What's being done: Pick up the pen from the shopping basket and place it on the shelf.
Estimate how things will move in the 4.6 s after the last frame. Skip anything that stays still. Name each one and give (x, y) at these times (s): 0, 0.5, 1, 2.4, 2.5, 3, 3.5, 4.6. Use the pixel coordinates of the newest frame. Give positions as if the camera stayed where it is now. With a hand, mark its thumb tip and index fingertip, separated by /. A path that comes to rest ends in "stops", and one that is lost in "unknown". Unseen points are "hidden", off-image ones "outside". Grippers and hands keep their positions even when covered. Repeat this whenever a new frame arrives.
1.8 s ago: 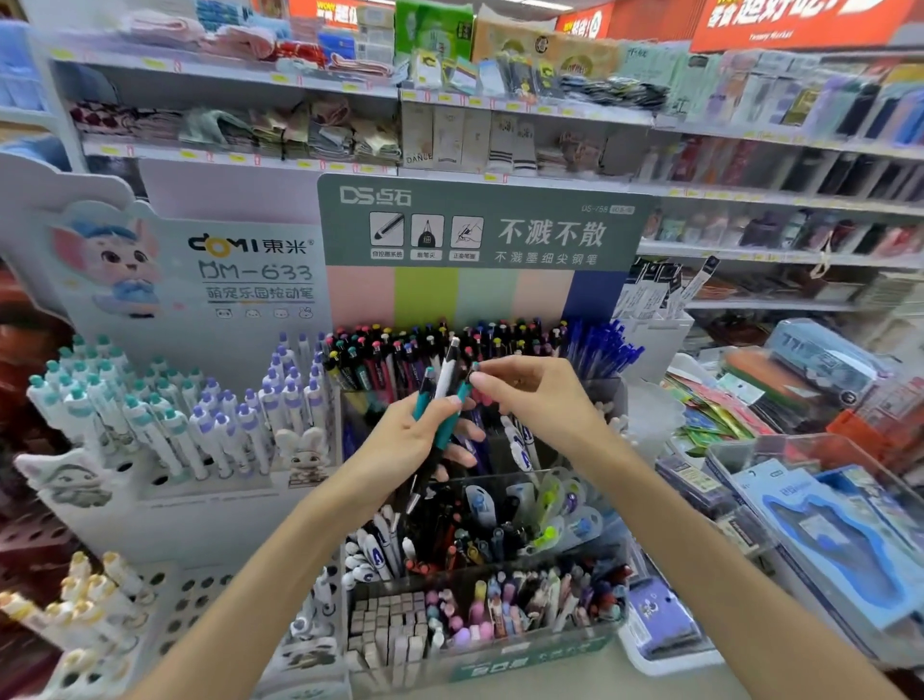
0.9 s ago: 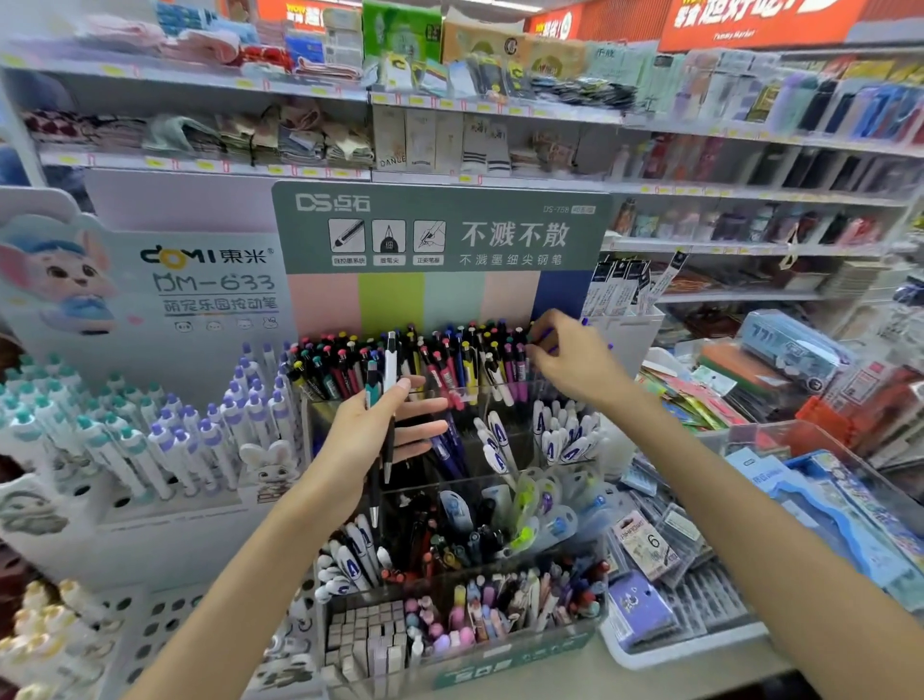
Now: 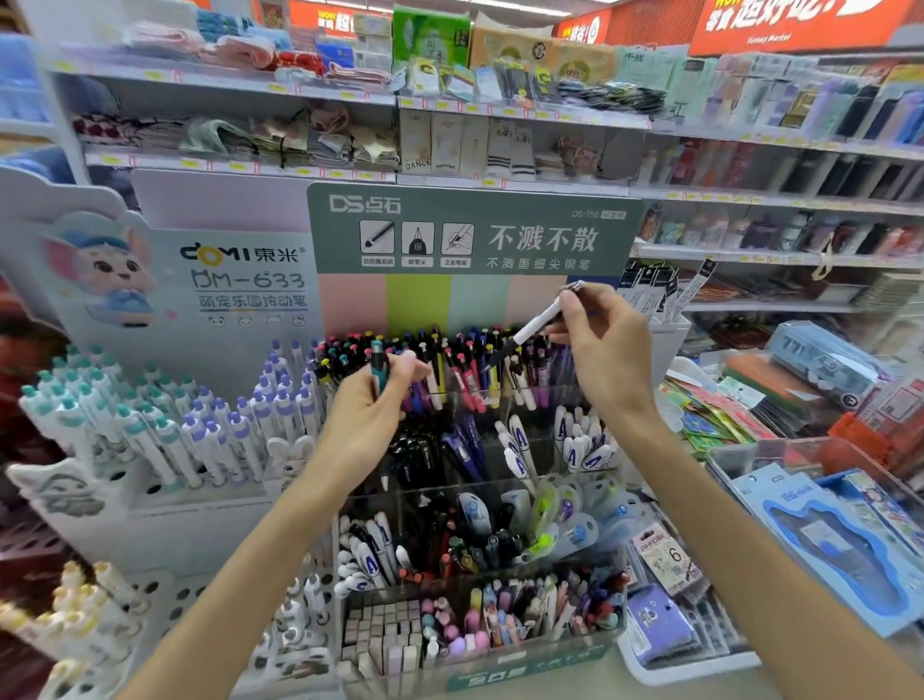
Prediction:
white pen with black grip: (537, 323) (484, 359) (503, 362) (499, 376) (499, 376) hidden hidden hidden
teal pen with black grip: (380, 374) (355, 383) (369, 381) hidden hidden hidden hidden hidden
left hand: (408, 349)/(436, 374) (332, 319)/(365, 354) (354, 322)/(380, 350) (431, 358)/(421, 330) (423, 359)/(415, 329) (415, 366)/(413, 352) (579, 464)/(589, 436) outside
right hand: (567, 293)/(558, 290) (475, 324)/(489, 319) (494, 331)/(510, 334) (503, 360)/(505, 341) (503, 362)/(505, 341) (506, 366)/(507, 345) (657, 531)/(654, 517) outside

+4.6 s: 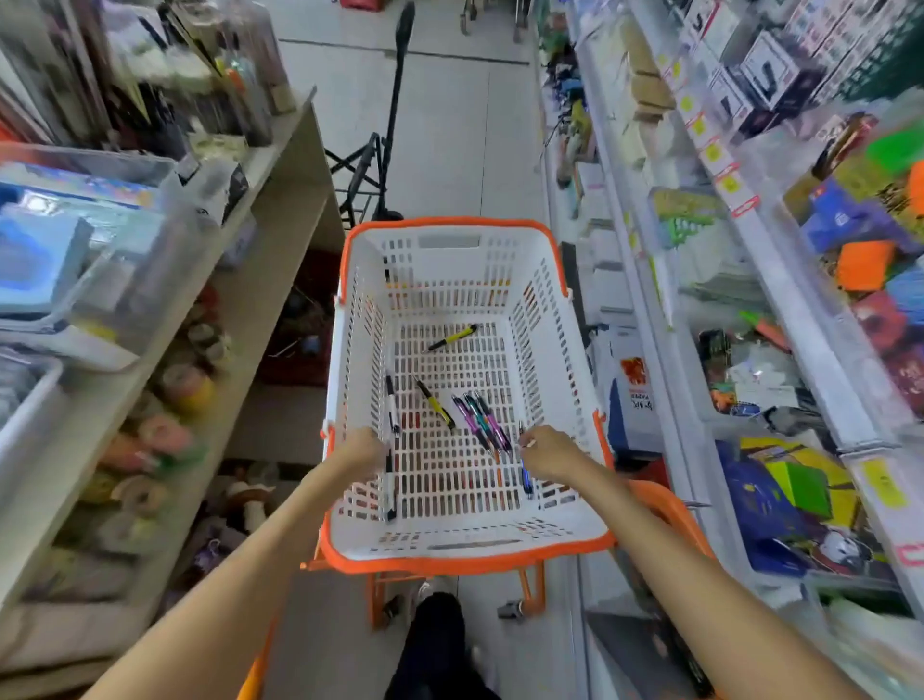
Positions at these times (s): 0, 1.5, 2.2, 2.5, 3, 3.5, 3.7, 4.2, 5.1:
white pen with black grip: (390, 483) (468, 443) hidden hidden hidden hidden (461, 401) (450, 391) (431, 373)
blue pen with black grip: (525, 476) (489, 425) (474, 447) (467, 457) (467, 414) (470, 411) (476, 419) (486, 402) (451, 370)
purple pen with black grip: (494, 424) (482, 419) (473, 433) (467, 419) (455, 412) (454, 400) (469, 407) (472, 402) (442, 371)
purple pen with black grip: (471, 421) hidden hidden hidden hidden hidden hidden (464, 374) hidden
teal pen with black grip: (481, 419) (474, 415) (465, 408) (457, 409) (441, 389) (448, 382) (455, 384) (452, 386) (421, 374)
left hand: (373, 449)/(376, 459) (467, 425)/(459, 431) (476, 409)/(456, 434) (469, 417)/(458, 434) (466, 394)/(468, 405) (476, 387)/(468, 395) (489, 402)/(464, 404) (473, 381)/(476, 402) (446, 359)/(456, 366)
right hand: (523, 450)/(521, 448) (470, 437)/(491, 421) (481, 424)/(471, 416) (471, 428)/(467, 425) (467, 398)/(463, 388) (464, 362)/(468, 375) (467, 380)/(468, 391) (470, 367)/(471, 385) (456, 382)/(459, 371)

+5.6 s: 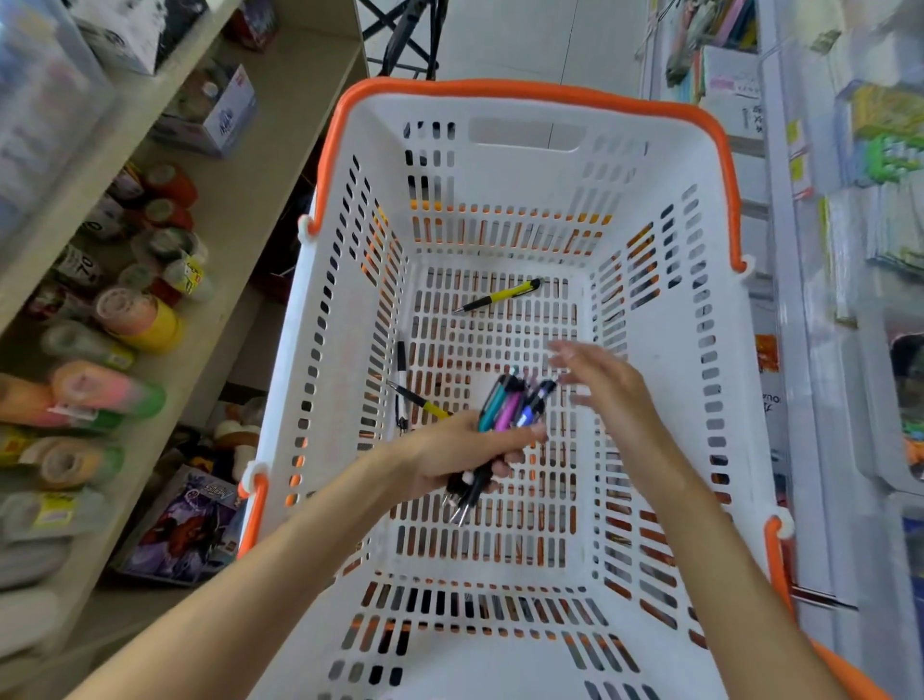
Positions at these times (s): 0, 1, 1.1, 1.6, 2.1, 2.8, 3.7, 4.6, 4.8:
white pen with black grip: (463, 364) (470, 360) (464, 365) (444, 365) hidden hidden hidden hidden hidden
blue pen with black grip: (527, 414) (452, 380) (455, 382) (389, 461) hidden hidden hidden hidden hidden
purple pen with black grip: (507, 411) (415, 352) (420, 353) (384, 374) hidden hidden hidden hidden hidden
teal pen with black grip: (491, 407) (402, 358) (405, 359) (359, 373) hidden hidden hidden hidden hidden
left hand: (547, 432)/(529, 452) (446, 335)/(475, 335) (455, 338)/(482, 338) (461, 379)/(454, 423) unknown
right hand: (554, 350)/(538, 350) (496, 399)/(495, 369) (486, 410)/(484, 383) (499, 291)/(453, 288) outside unknown

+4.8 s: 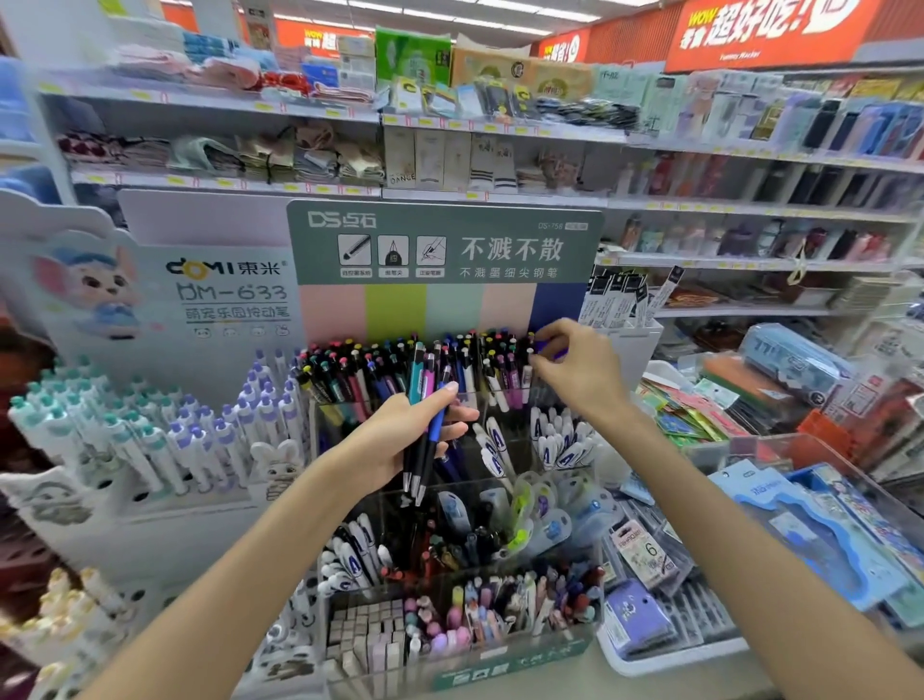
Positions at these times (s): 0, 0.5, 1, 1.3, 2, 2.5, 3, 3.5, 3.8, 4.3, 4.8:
blue pen with black grip: (435, 423) (477, 339) (450, 372) (455, 370) (447, 377) (447, 377) (447, 377) (447, 377) (447, 377) (447, 377) hidden
purple pen with black grip: (427, 384) (375, 373) (363, 370) (371, 363) (400, 369) (448, 380) (484, 360) (473, 376) (470, 383) (464, 380) hidden
purple pen with black grip: hidden hidden hidden hidden hidden hidden hidden hidden hidden (404, 401) (464, 352)
teal pen with black grip: (414, 384) (359, 373) (350, 369) (358, 362) (385, 368) (413, 373) (359, 356) (376, 366) (380, 364) (388, 400) (337, 338)
left hand: (461, 383)/(472, 408) (402, 364)/(416, 376) (389, 361)/(406, 373) (397, 356)/(412, 368) (427, 361)/(428, 382) (446, 366)/(471, 383) (387, 344)/(413, 359) (404, 356)/(426, 377) (407, 359)/(429, 380) (413, 386)/(402, 400) (362, 327)/(380, 335)
right hand: (528, 352)/(532, 340) (521, 302)/(512, 309) (447, 354)/(456, 341) (456, 349)/(488, 350) (458, 369)/(470, 347) (463, 352)/(452, 342) (489, 335)/(488, 316) (461, 354)/(488, 343) (453, 372)/(467, 351) (440, 327)/(442, 340) (492, 324)/(487, 327)

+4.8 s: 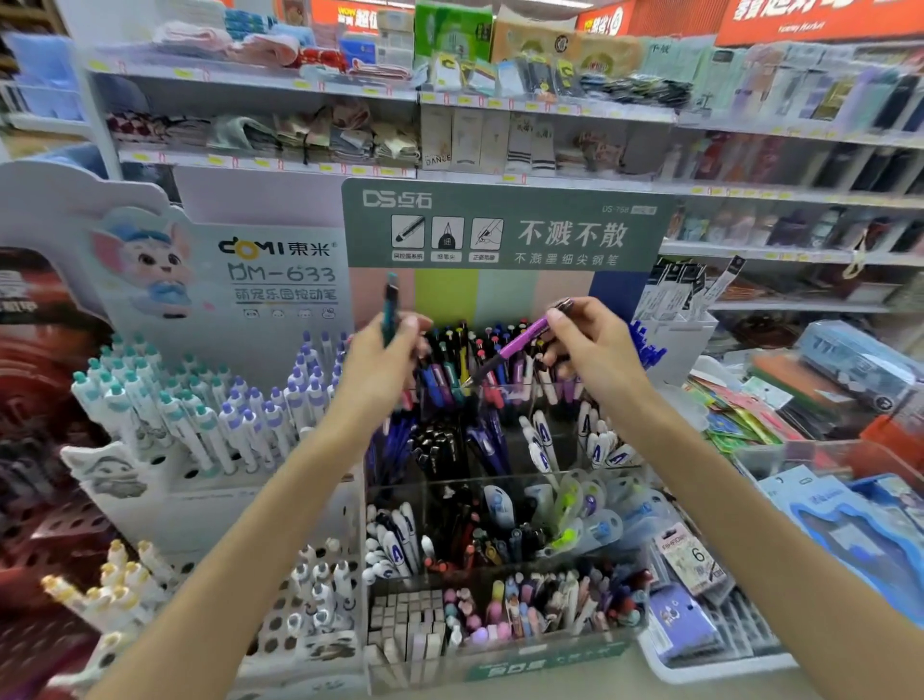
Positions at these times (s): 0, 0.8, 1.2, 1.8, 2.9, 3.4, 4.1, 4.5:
purple pen with black grip: (520, 342) (541, 329) (553, 329) (487, 323) (488, 376) hidden hidden hidden
teal pen with black grip: (388, 323) (457, 333) hidden hidden hidden hidden hidden hidden
left hand: (415, 313)/(432, 321) (472, 331)/(448, 319) (466, 357)/(442, 319) (447, 356)/(439, 337) (453, 368)/(458, 346) outside/(824, 689) outside outside
right hand: (550, 314)/(546, 317) (570, 298)/(566, 299) (580, 300)/(574, 300) (499, 294)/(494, 285) (506, 370)/(523, 332) outside outside outside

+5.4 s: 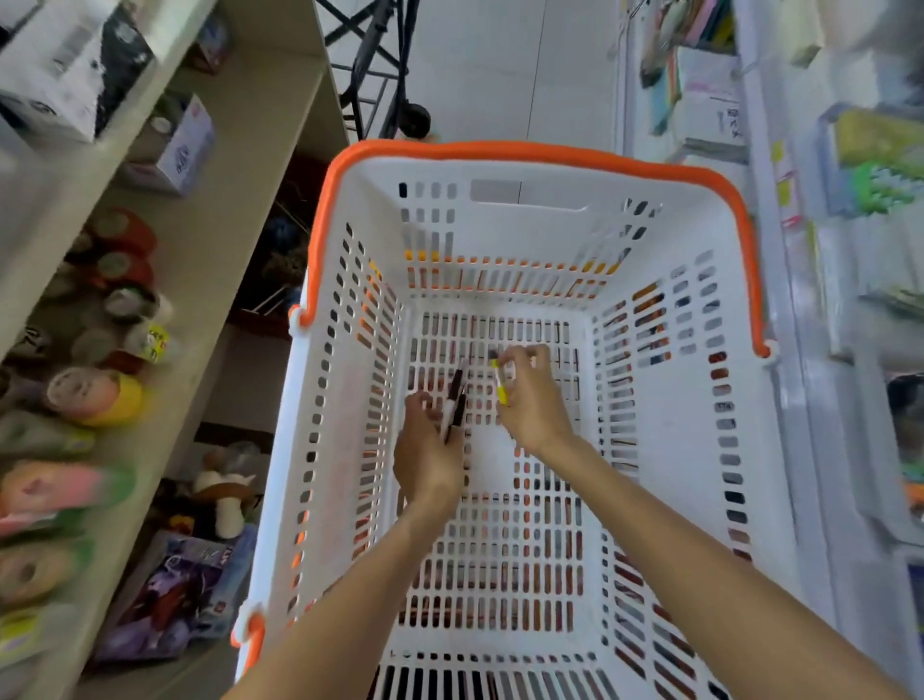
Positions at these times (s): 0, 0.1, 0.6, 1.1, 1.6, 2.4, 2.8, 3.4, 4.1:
white pen with black grip: (448, 406) (453, 405) (462, 432) (508, 485) (453, 607) outside outside hidden hidden
yellow pen with black grip: (458, 413) (463, 414) (471, 435) (524, 557) outside outside (583, 584) hidden hidden
yellow pen with black grip: (500, 384) (481, 413) (484, 448) (544, 496) (505, 619) outside (566, 694) hidden hidden
left hand: (448, 422)/(428, 397) (459, 419)/(444, 411) (484, 437)/(472, 445) (544, 500)/(552, 514) (507, 639)/(525, 621) outside outside/(429, 575) unknown
right hand: (506, 404)/(497, 369) (490, 417)/(493, 392) (486, 463)/(478, 440) (536, 503)/(533, 466) (546, 636)/(502, 607) outside (493, 582)/(532, 671) unknown

